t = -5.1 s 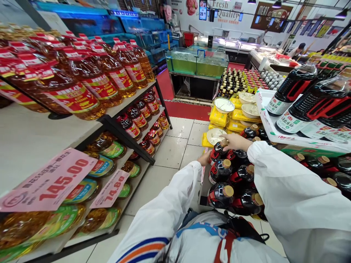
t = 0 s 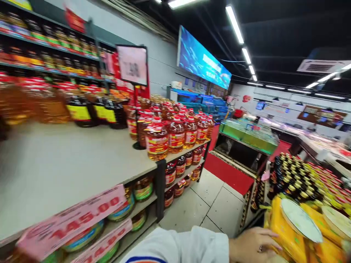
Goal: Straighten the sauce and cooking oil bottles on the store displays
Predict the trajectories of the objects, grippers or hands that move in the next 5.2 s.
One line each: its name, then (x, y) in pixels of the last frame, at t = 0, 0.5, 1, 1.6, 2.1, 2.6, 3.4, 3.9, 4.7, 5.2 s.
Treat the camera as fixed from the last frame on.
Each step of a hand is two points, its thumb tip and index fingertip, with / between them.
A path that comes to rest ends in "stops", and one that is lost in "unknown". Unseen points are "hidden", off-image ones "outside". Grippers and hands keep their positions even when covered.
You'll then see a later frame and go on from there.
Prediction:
cooking oil jug with red cap: (157, 142) (157, 142) (157, 142) (157, 142) (156, 136) (157, 135) (158, 127) stops
left hand: (278, 255)/(284, 251) (157, 178)/(162, 176) (148, 143)/(144, 138) (144, 118)/(145, 114) (163, 118)/(159, 116) (162, 118)/(157, 117) (192, 119)/(192, 116) stops

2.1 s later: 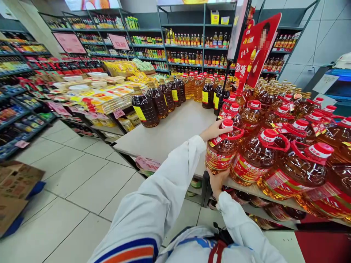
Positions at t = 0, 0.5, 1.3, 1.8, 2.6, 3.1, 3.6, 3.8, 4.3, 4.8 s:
cooking oil jug with red cap: (221, 148) (220, 149) (224, 141) stops
cooking oil jug with red cap and tag: (296, 172) (296, 172) (286, 174) (277, 167) (278, 169) (281, 173) (285, 173) (286, 174) (295, 173) (292, 171)
left hand: (234, 130)/(233, 124) (231, 130)/(230, 124) (324, 166)/(332, 156) (344, 164)/(323, 150) (336, 161)/(326, 153) (328, 165)/(320, 153) (337, 163)/(329, 152) (336, 163)/(331, 154) (312, 155)/(313, 153) (295, 200)/(274, 177)
right hand: (209, 167)/(229, 167) (211, 171)/(227, 167) (282, 205)/(305, 204) (285, 199)/(301, 181) (281, 197)/(305, 193) (280, 197)/(310, 196) (290, 198)/(316, 187) (277, 194)/(313, 193) (285, 190)/(330, 187) (301, 185)/(326, 171)

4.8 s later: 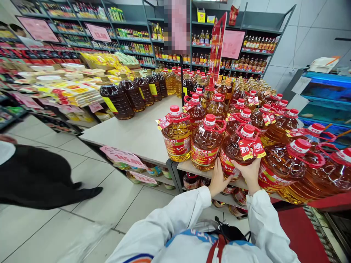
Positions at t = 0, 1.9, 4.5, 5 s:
left hand: (232, 176)/(219, 158) (216, 127)/(208, 113) unknown
right hand: (231, 160)/(254, 149) (254, 137)/(290, 126) (174, 119)/(176, 108) (228, 168)/(250, 168)

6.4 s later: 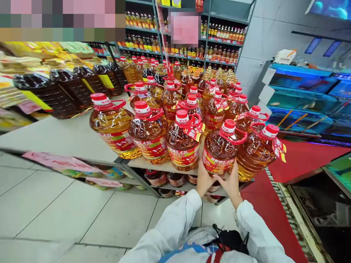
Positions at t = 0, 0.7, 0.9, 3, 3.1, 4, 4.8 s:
cooking oil jug with red cap: (220, 150) (219, 150) (219, 149) (221, 135) stops
cooking oil jug with red cap and tag: (256, 153) (256, 153) (256, 153) (257, 157) (259, 154) (255, 152) (248, 152)
left hand: (220, 176)/(202, 157) (219, 177)/(202, 155) (219, 177)/(202, 156) (257, 177)/(242, 165) (261, 170)/(243, 164) (260, 169)/(237, 160) (258, 159)/(250, 171)
right hand: (215, 173)/(234, 159) (225, 134)/(238, 117) (229, 139)/(230, 117) (272, 168)/(269, 156) (279, 173)/(267, 158) (267, 164)/(257, 142) (271, 136)/(266, 129)

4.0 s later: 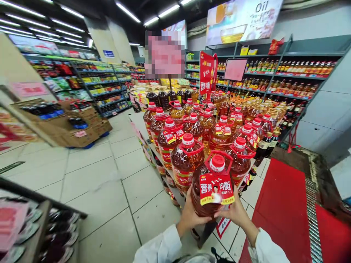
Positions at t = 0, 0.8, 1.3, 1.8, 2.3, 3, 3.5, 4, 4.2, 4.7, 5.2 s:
cooking oil jug with red cap and tag: (212, 188) (217, 191) (226, 196) (229, 196) (221, 190) hidden hidden (218, 183) stops
cooking oil jug with red cap: (237, 161) (237, 161) (237, 161) (237, 161) (237, 161) (237, 161) (237, 161) (237, 161) (237, 161) (237, 163) (245, 161)
left hand: (211, 218)/(193, 185) (226, 209)/(192, 205) (218, 215)/(189, 197) (223, 215)/(192, 200) (219, 211)/(190, 196) unknown
right hand: (214, 214)/(225, 181) (231, 178)/(226, 165) (236, 178)/(232, 174) (234, 183)/(236, 178) (234, 164)/(229, 165) (251, 154)/(247, 140) (247, 159)/(246, 136) (252, 155)/(252, 153) (258, 151)/(254, 150) (258, 143)/(252, 142) (239, 147)/(232, 139)

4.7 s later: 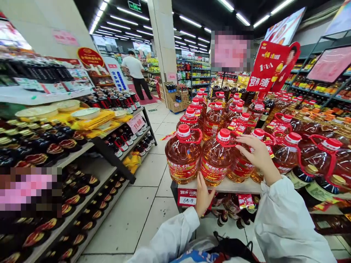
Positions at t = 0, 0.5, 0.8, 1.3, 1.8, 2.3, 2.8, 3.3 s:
cooking oil jug with red cap: (217, 159) (219, 158) (218, 158) (217, 157) (239, 150) stops
cooking oil jug with red cap: (284, 153) (284, 153) (284, 153) (284, 153) (284, 153) (284, 153) (284, 153) (281, 161)
left hand: (215, 186)/(200, 172) (214, 184)/(201, 170) (215, 182)/(201, 172) (214, 184)/(204, 174) (245, 174)/(250, 166) (264, 140)/(260, 130) (263, 140)/(261, 130) (306, 142)/(302, 134)
right hand: (238, 145)/(235, 141) (217, 138)/(220, 130) (219, 138)/(219, 130) (248, 136)/(250, 120) (238, 178)/(253, 172) (233, 176)/(251, 172) (233, 180)/(248, 176) (260, 217)/(262, 208)

